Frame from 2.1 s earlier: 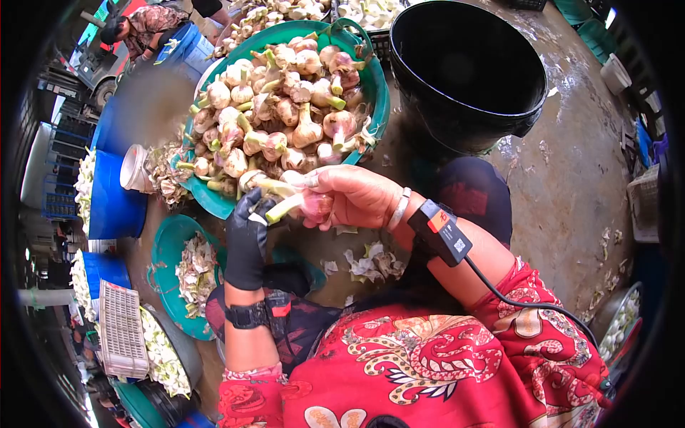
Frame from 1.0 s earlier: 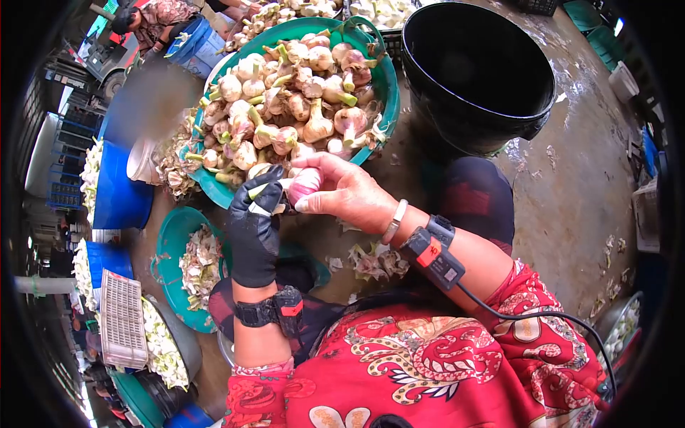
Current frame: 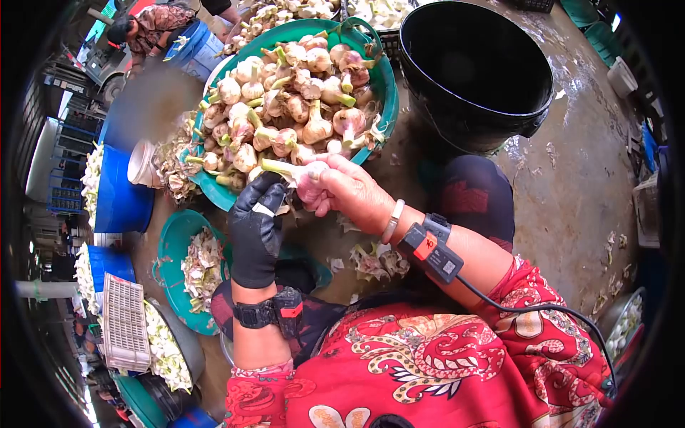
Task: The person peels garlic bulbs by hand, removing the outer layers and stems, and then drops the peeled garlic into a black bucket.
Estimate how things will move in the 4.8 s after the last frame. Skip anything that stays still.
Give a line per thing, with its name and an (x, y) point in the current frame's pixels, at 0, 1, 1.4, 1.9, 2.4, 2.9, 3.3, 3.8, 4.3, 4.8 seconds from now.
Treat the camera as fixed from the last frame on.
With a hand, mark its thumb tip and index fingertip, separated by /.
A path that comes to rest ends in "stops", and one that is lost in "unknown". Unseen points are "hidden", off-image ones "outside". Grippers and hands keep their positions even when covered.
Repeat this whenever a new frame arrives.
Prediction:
pink garlic bulb with green stem: (308, 182) (311, 201) (292, 206) (271, 210) (450, 46) hidden hidden hidden hidden hidden
large pale garlic bulb: (284, 142) (284, 142) (284, 142) (284, 142) (284, 142) (295, 164) (302, 187) (306, 176) (306, 177) (321, 209)
left hand: (282, 192)/(281, 175) (291, 218)/(286, 196) (275, 211)/(277, 202) (234, 218)/(252, 205) (260, 135)/(262, 106) (274, 178)/(274, 155) (269, 183)/(282, 168) (275, 189)/(280, 171) (279, 195)/(279, 177) (289, 215)/(289, 199)
right hand: (312, 175)/(300, 170) (311, 192)/(309, 205) (300, 206)/(302, 201) (298, 235)/(300, 217) (314, 194)/(320, 195) (306, 188)/(301, 126) (307, 202)/(293, 161) (305, 201)/(299, 162) (303, 191)/(300, 155) (308, 185)/(297, 199)

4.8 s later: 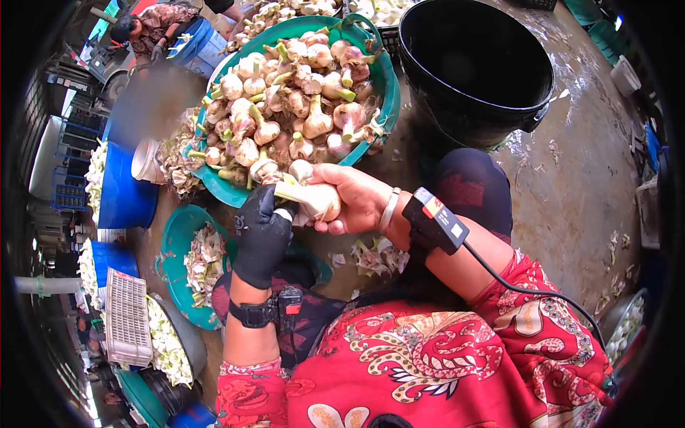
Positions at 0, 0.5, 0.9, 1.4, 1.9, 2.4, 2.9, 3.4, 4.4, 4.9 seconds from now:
large pale garlic bulb: (320, 201) (302, 195) (308, 187) (352, 135) (321, 179) (325, 147) (289, 188) (294, 196) (318, 199) (309, 178)
left hand: (288, 206)/(288, 191) (270, 200)/(268, 185) (272, 203)/(275, 185) (244, 210)/(249, 192) (282, 195)/(288, 179) (313, 238)/(307, 205) (270, 195)/(265, 170) (283, 204)/(278, 181) (296, 193)/(297, 179) (269, 168)/(287, 158)
right hand: (306, 177)/(296, 191) (312, 200)/(301, 212) (298, 203)/(296, 171) (348, 126)/(331, 125) (315, 172)/(304, 162) (326, 152)/(319, 132) (306, 197)/(292, 161) (312, 200)/(307, 189) (333, 208)/(321, 184) (349, 214)/(355, 200)

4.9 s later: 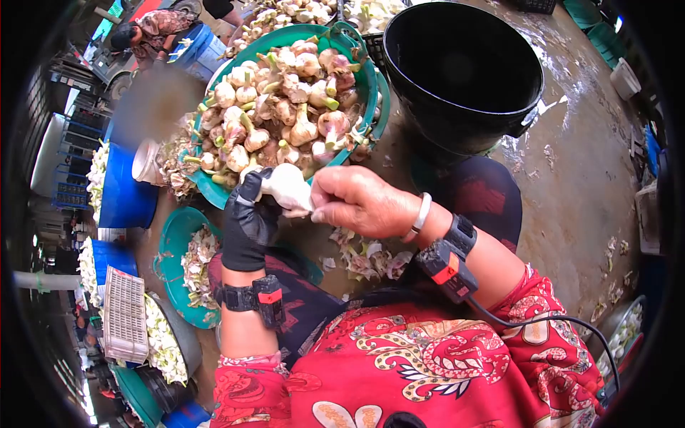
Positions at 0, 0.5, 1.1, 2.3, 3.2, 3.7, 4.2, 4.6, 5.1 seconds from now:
large pale garlic bulb: (287, 185) (360, 34) hidden hidden hidden hidden hidden hidden hidden
small white garlic bulb: (286, 178) (286, 178) (297, 165) (305, 187) (270, 117) hidden hidden hidden hidden
garlic bulb with long green stem: hidden hidden hidden hidden (281, 175) (295, 174) (286, 175) (285, 176) (287, 185)
left hand: (250, 176)/(269, 166) (241, 99)/(251, 86) (270, 162)/(278, 152) (273, 196)/(270, 172) (216, 142)/(239, 125) (297, 182)/(297, 167) (272, 179)/(272, 160) (266, 176)/(269, 163) (265, 185)/(271, 173)
right hand: (319, 219)/(326, 207) (337, 203)/(328, 200) (290, 184)/(290, 142) (307, 170)/(291, 177) (326, 242)/(316, 232) (317, 175)/(318, 168) (279, 187)/(288, 153) (286, 196)/(285, 160) (293, 163)/(282, 173)

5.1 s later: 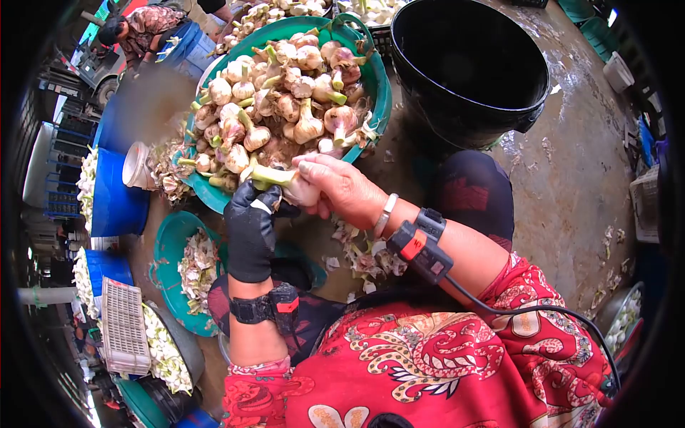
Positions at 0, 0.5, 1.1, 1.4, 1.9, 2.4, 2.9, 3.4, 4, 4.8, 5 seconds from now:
garlic bulb with long green stem: (302, 188) (310, 186) (308, 204) (302, 209) (279, 189) (305, 196) (338, 19) hidden hidden hidden hidden
left hand: (274, 188)/(280, 175) (290, 200)/(292, 182) (276, 205)/(277, 179) (269, 207)/(273, 186) (255, 197)/(256, 178) (274, 196)/(273, 180) (233, 120)/(245, 94) (320, 191)/(286, 133) (339, 221)/(302, 161) (343, 140)/(344, 131) (309, 135)/(317, 126)
right hand: (307, 164)/(292, 174) (314, 160)/(307, 171) (306, 173)/(291, 199) (303, 175)/(296, 183) (311, 201)/(301, 181) (324, 206)/(323, 197) (333, 227)/(324, 216) (311, 195)/(309, 196) (316, 239)/(314, 228) (376, 142)/(372, 133) (365, 140)/(365, 118)

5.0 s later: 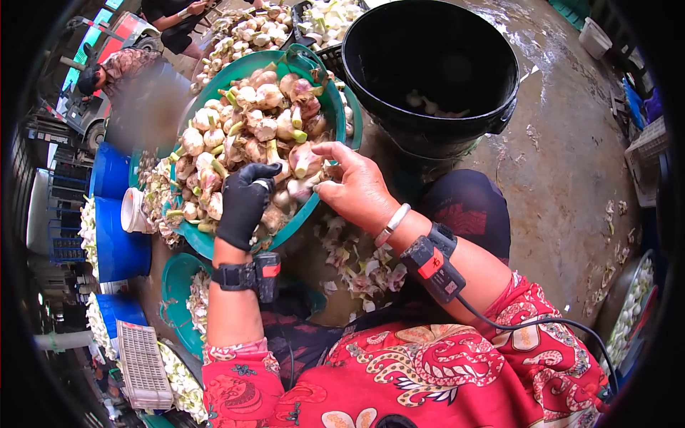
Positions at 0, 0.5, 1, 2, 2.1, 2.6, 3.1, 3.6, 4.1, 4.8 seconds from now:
large pink-streaked garlic bulb: (306, 158) (310, 150) (279, 198) (282, 216) (282, 210) (284, 248) (276, 237) (262, 233) (253, 252) (262, 252)
left hand: (272, 182)/(279, 171) (301, 168)/(308, 149) (248, 217)/(252, 192) (256, 235)/(259, 228) (255, 238)/(262, 227) (222, 250)/(229, 239) (254, 273)/(252, 262) (263, 282)/(245, 244) (264, 268)/(233, 236) (264, 271)/(243, 237)
right hand: (319, 183)/(316, 160) (333, 159)/(332, 145) (280, 231)/(267, 172) (273, 202)/(265, 209) (271, 225)/(268, 197) (287, 233)/(264, 244) (277, 254)/(261, 224) (266, 252)/(251, 222) (266, 250)/(268, 243) (286, 233)/(275, 227)

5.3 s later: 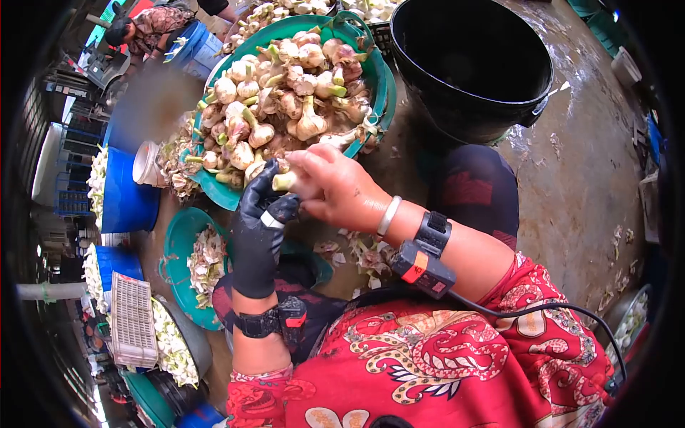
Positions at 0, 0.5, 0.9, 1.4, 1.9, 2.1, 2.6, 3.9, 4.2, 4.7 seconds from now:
large pink-streaked garlic bulb: (304, 180) (299, 183) (303, 188) (311, 217) (305, 212) (300, 213) (254, 172) hidden hidden hidden
garlic bulb with loose brownish skin: (335, 141) (335, 141) (335, 141) (335, 141) (335, 141) (335, 141) (335, 141) (316, 186) (305, 184) (254, 183)
left hand: (285, 197)/(274, 170) (268, 198)/(273, 177) (274, 202)/(275, 188) (279, 206)/(285, 189) (281, 218)/(277, 190) (269, 220)/(270, 202) (227, 187)/(238, 174) (301, 188)/(302, 176) (279, 180)/(289, 165) (223, 192)/(231, 176)
right hand: (309, 206)/(289, 159) (302, 211)/(289, 159) (305, 188)/(293, 156) (307, 193)/(285, 228) (302, 179)/(285, 190) (301, 169)/(287, 164) (333, 203)/(321, 201) (304, 176)/(300, 171) (318, 143)/(313, 147) (310, 235)/(303, 224)

